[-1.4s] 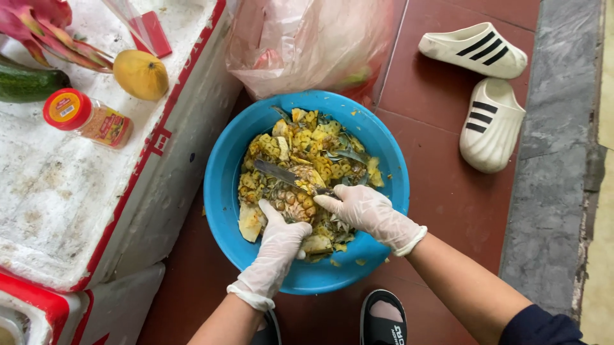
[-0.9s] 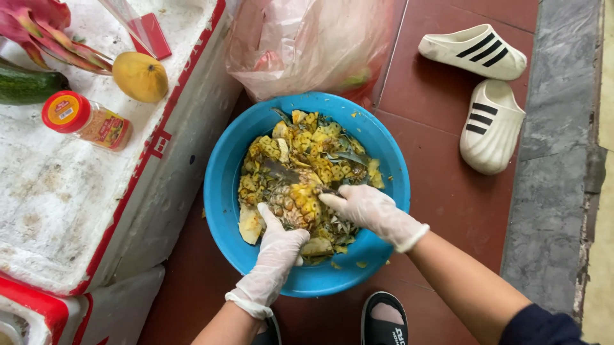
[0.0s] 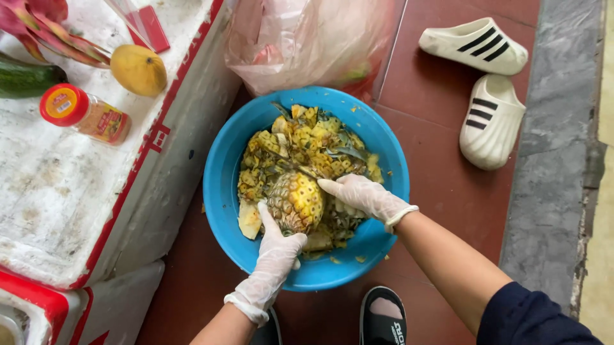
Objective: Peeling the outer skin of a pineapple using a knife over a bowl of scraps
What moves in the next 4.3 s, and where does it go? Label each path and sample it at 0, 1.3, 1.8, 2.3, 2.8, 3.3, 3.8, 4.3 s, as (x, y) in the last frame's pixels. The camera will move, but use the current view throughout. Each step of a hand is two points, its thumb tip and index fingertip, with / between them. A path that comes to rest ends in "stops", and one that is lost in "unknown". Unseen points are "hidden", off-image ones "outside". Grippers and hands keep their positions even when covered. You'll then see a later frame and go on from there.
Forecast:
pineapple: (295, 202) (293, 189) (295, 190) (292, 198) (293, 206) (293, 209) (289, 206) (299, 197)
knife with wooden handle: (312, 175) (327, 210) (318, 199) (304, 176) (312, 185) (316, 184) (337, 189) (325, 218)
left hand: (301, 241)/(256, 201) (302, 215)/(264, 190) (299, 224)/(257, 191) (300, 229)/(258, 193) (298, 246)/(256, 202) (295, 250)/(257, 208) (282, 250)/(252, 211) (300, 234)/(262, 214)
right hand: (317, 179)/(340, 209) (335, 230)/(362, 230) (324, 215)/(347, 220) (306, 185)/(327, 191) (317, 187)/(333, 213) (319, 187)/(339, 218) (335, 185)/(347, 219) (333, 236)/(361, 229)

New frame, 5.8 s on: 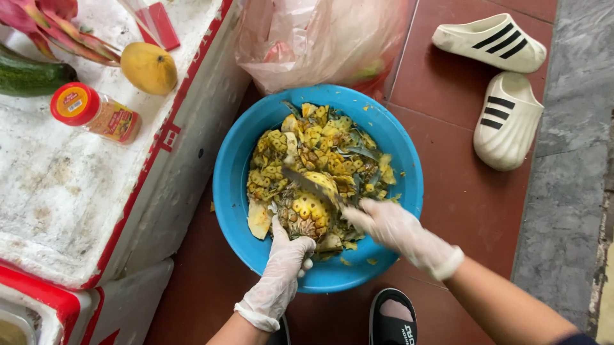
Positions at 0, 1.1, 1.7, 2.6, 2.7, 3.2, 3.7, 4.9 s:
knife with wooden handle: (336, 199) (332, 199) (353, 184) (343, 214) (337, 204) (340, 198) (329, 181) (408, 239)
left hand: (313, 244)/(273, 216) (314, 249)/(274, 216) (301, 241)/(294, 230) (309, 235)/(296, 234) (309, 235)/(297, 231) (304, 233)/(297, 233) (309, 235)/(302, 234) (301, 237)/(298, 237)
right hand: (344, 211)/(367, 226) (339, 214)/(365, 223) (358, 186)/(362, 225) (355, 236)/(373, 229) (374, 234)/(345, 222) (356, 214)/(367, 238) (333, 187)/(354, 209) (420, 229)/(416, 277)

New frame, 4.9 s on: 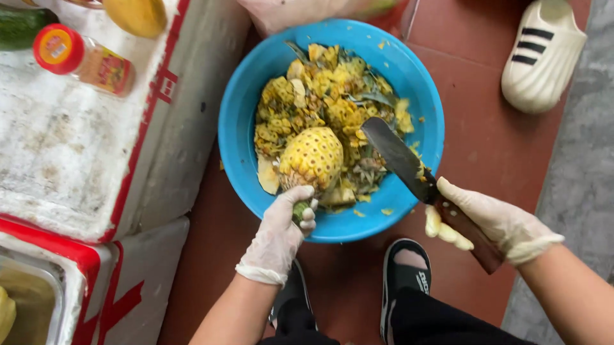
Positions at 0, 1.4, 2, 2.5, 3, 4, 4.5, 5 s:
pineapple: (311, 161) (311, 164) (312, 166) (309, 166) (298, 163) (276, 160) (284, 152) (280, 153)
knife with wooden handle: (424, 189) (463, 249) (436, 173) (516, 231) (435, 110) (339, 171) (320, 163) (324, 165)
left hand: (312, 192)/(309, 192) (310, 194)/(307, 193) (309, 196)/(306, 195) (303, 184)/(305, 186) (305, 192)/(295, 187) (284, 194)/(234, 158) (295, 181)/(243, 155) (286, 193)/(241, 156)
right hand: (437, 178)/(432, 226) (469, 235)/(457, 279) (457, 201)/(456, 186) (534, 258)/(546, 255) (432, 131)/(415, 156) (346, 191)/(366, 183) (320, 178)/(357, 179) (326, 180)/(353, 189)

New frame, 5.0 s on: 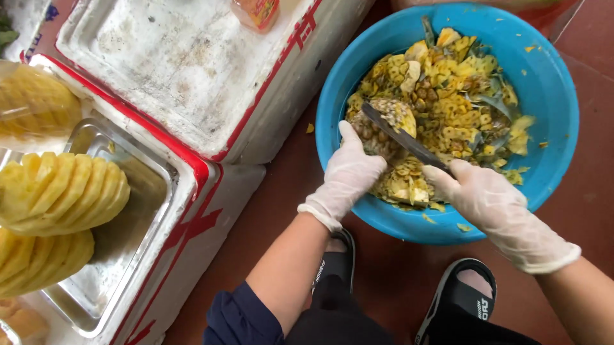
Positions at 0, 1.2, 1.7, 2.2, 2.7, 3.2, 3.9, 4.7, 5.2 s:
pineapple: (384, 127) (380, 143) (381, 145) (376, 150) (407, 137) (405, 130) (404, 132) (404, 138) (402, 138)
knife with wooden handle: (422, 153) (418, 137) (439, 141) (463, 169) (505, 157) (434, 168) (419, 143) (433, 163) (434, 152)
left hand: (380, 168)/(340, 121) (379, 180)/(342, 131) (381, 185)/(338, 138) (366, 195)/(321, 139) (395, 181)/(369, 123) (403, 159)/(375, 131) (397, 171)/(360, 124) (398, 177)/(361, 126) (392, 180)/(360, 129)
right hand: (422, 168)/(444, 187) (431, 141)/(441, 174) (435, 126)/(430, 172) (476, 168)/(473, 212) (511, 154)/(487, 198) (444, 191)/(465, 202) (424, 155)/(443, 179) (436, 175)/(454, 193) (440, 172)/(459, 187)

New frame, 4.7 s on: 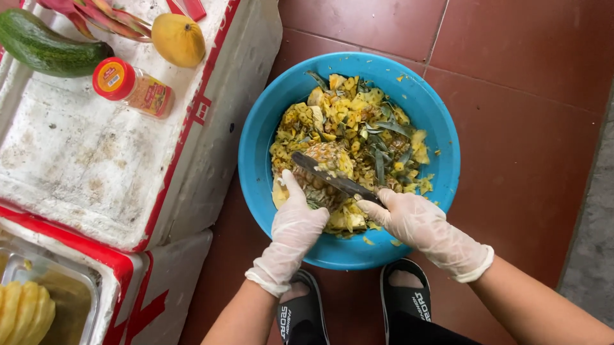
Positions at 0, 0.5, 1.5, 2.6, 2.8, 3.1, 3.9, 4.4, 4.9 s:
knife with wooden handle: (353, 189) (353, 178) (353, 159) (344, 172) (349, 179) (345, 179) (351, 188) (355, 180) (387, 162)
left hand: (324, 212)/(283, 171) (322, 214)/(283, 173) (316, 225)/(282, 177) (326, 212)/(281, 179) (323, 211)/(281, 179) (322, 214)/(281, 177) (313, 215)/(279, 182) (315, 218)/(280, 183) (319, 207)/(302, 194)
right hand: (356, 200)/(381, 209) (361, 196)/(384, 203) (353, 160)/(359, 194) (350, 184)/(374, 198) (359, 192)/(379, 207) (348, 191)/(373, 204) (355, 200)/(383, 213) (356, 185)/(379, 207) (383, 154)/(382, 195)

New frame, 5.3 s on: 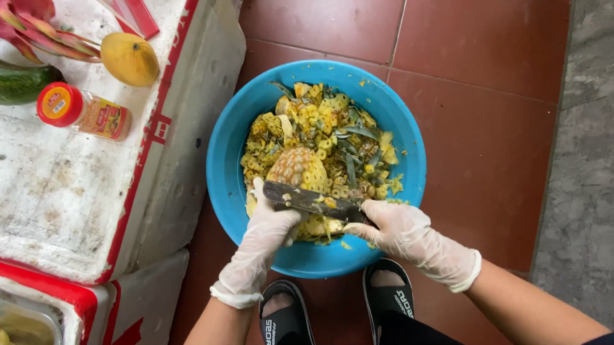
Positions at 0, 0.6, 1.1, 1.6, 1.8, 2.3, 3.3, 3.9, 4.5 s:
pineapple: (296, 178) (304, 178) (300, 185) (299, 188) (298, 189) (295, 193) (299, 179) (296, 183) (296, 189)
knife with wooden handle: (336, 207) (316, 180) (316, 171) (317, 173) (315, 168) (322, 165) (315, 193) (319, 181) (320, 177)
left hand: (305, 217)/(263, 182) (315, 219)/(265, 184) (311, 226)/(263, 183) (308, 229)/(262, 185) (305, 232)/(261, 188) (298, 238)/(258, 191) (302, 219)/(267, 197) (302, 222)/(259, 189) (302, 227)/(259, 190)
right hand: (348, 227)/(369, 220) (322, 195)/(351, 197) (318, 180)/(344, 193) (323, 180)/(343, 190) (319, 175)/(339, 186) (318, 163)/(336, 198) (320, 207)/(350, 208) (321, 194)/(348, 201) (322, 181)/(342, 197)

